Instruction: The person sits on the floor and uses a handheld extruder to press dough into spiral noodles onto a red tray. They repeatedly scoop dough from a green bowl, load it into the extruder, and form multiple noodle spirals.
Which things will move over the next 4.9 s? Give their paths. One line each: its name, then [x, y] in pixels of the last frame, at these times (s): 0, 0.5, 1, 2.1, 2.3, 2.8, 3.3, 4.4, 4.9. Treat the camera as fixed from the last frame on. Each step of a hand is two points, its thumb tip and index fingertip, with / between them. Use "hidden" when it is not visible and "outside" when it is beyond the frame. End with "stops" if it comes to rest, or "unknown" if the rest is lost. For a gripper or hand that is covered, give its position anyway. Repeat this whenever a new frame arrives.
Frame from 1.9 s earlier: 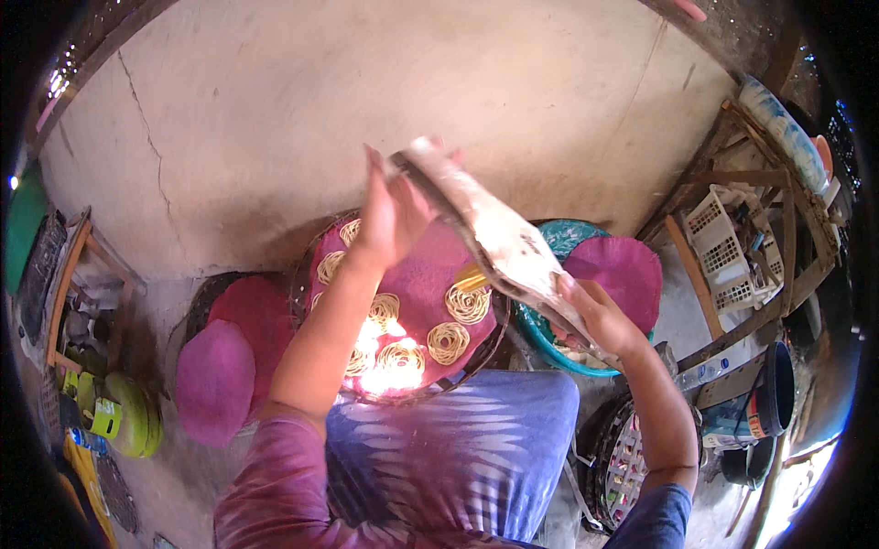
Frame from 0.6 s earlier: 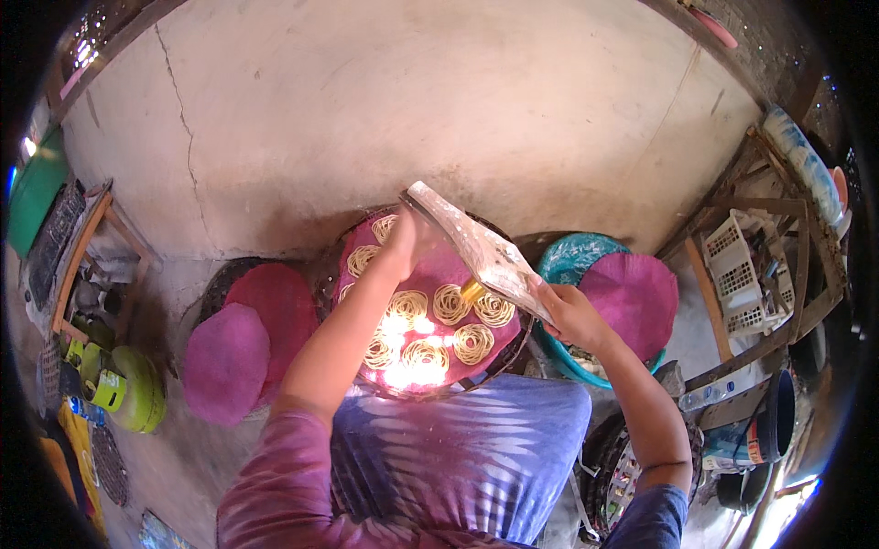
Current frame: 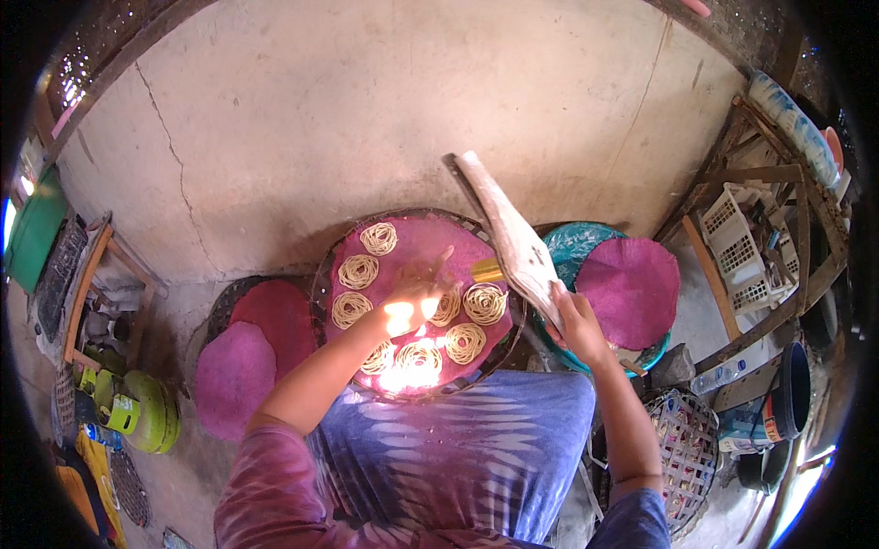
wooden extruder base with brass cylinder: [500, 266] [574, 358] [580, 345] [257, 402] [279, 406] [272, 400] [279, 404] [435, 408] [461, 357]
wooden extruder plunger: [522, 253] [601, 349] [602, 342] [297, 420] [316, 422] [315, 419] [317, 420] [412, 392] [480, 275]
left hand: [447, 287]/[453, 271] [489, 413]/[495, 401] [403, 386]/[411, 388] [265, 386]/[276, 416] [302, 391]/[301, 417] [294, 381]/[296, 412] [300, 386]/[302, 415] [450, 433]/[466, 419] [468, 383]/[466, 370]
right hand: [558, 285]/[541, 315] [598, 389]/[552, 400] [598, 375]/[561, 394] [423, 392]/[428, 383] [416, 391]/[418, 381] [448, 363]/[440, 353] [417, 392]/[418, 380] [482, 345]/[479, 362] [455, 312]/[436, 267]

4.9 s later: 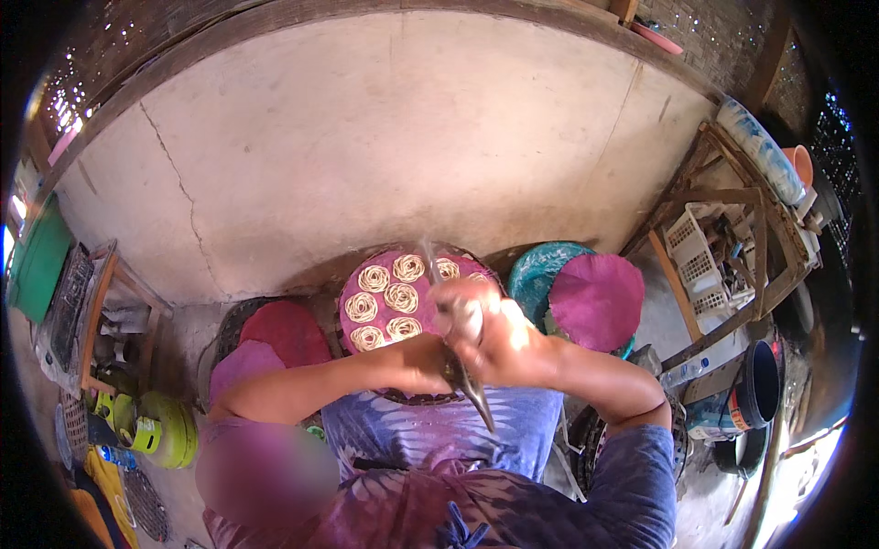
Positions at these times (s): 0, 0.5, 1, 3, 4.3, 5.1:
wooden extruder base with brass cylinder: [455, 368] [403, 307] [325, 295] [381, 281] [214, 353] [206, 374]
wooden extruder plunger: [470, 320] [520, 288] [382, 313] [288, 309] [263, 406] [252, 417]
dough-covered knife: hidden hidden [562, 361] [450, 287] [601, 345] [601, 345]
left hand: [461, 387]/[459, 377] [434, 306]/[420, 284] [360, 292]/[332, 259] [398, 293]/[385, 268] [235, 356]/[218, 337] [224, 372]/[207, 356]
right hand: [454, 343]/[441, 316] [592, 282]/[587, 277] [580, 361]/[583, 361] [521, 312]/[496, 287] [541, 411]/[544, 410] [548, 393]/[550, 396]

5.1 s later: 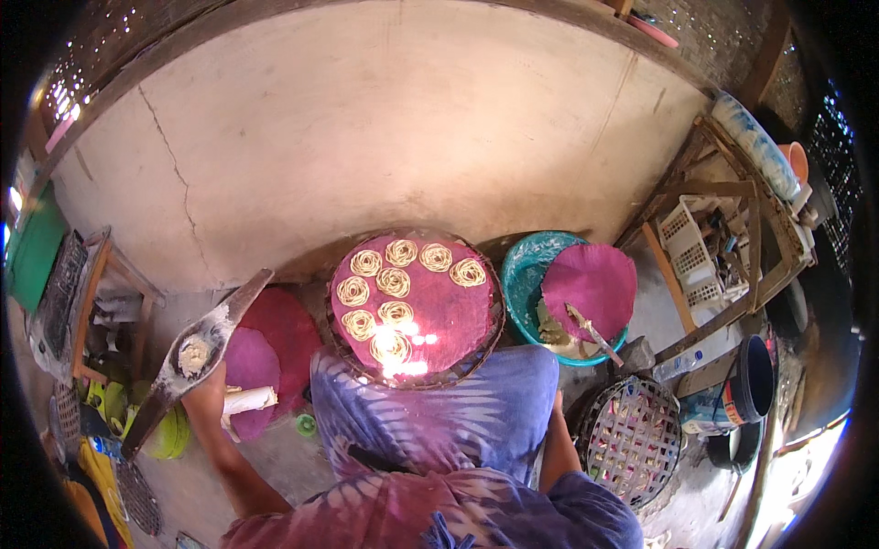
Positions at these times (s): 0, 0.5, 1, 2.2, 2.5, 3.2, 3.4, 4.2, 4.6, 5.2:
wooden extruder base with brass cylinder: [195, 357] [203, 351] [212, 331] [213, 308] [224, 306] [226, 294] [211, 304] [351, 324] [415, 360] [438, 311]
wooden extruder plunger: [240, 402] [246, 401] [257, 381] [259, 371] [274, 366] [274, 357] [269, 369] [498, 341] [454, 335] [478, 274]
white perforated plastic strainer: hidden hidden [556, 494] [534, 514] [534, 514] outside hidden hidden hidden hidden
left hand: [213, 355]/[196, 338] [223, 355]/[206, 339] [234, 329]/[224, 314] [260, 326]/[250, 312] [283, 316]/[274, 300] [281, 308]/[274, 288] [256, 308]/[250, 288] [371, 330]/[361, 305] [436, 391]/[440, 366] [340, 191]/[403, 183]
right hand: [541, 384]/[542, 388] [550, 401]/[557, 404] [537, 485]/[552, 460] [564, 501]/[562, 498] [539, 521]/[547, 511] outside outside [526, 337]/[475, 349] [453, 392]/[468, 320] [525, 300]/[488, 342]

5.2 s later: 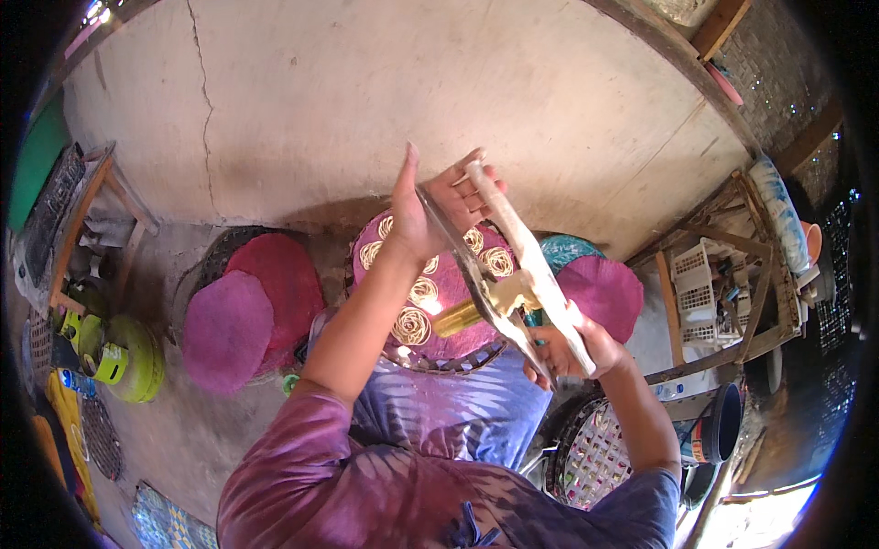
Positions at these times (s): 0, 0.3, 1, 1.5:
wooden extruder plunger: [533, 272] [493, 286] [492, 297] [493, 297]
left hand: [405, 151]/[476, 160] [405, 206]/[434, 212] [403, 210]/[429, 221] [401, 220]/[415, 225]
right hand: [568, 306]/[518, 339] [525, 304]/[509, 337] [533, 326]/[516, 357] [521, 314]/[477, 328]

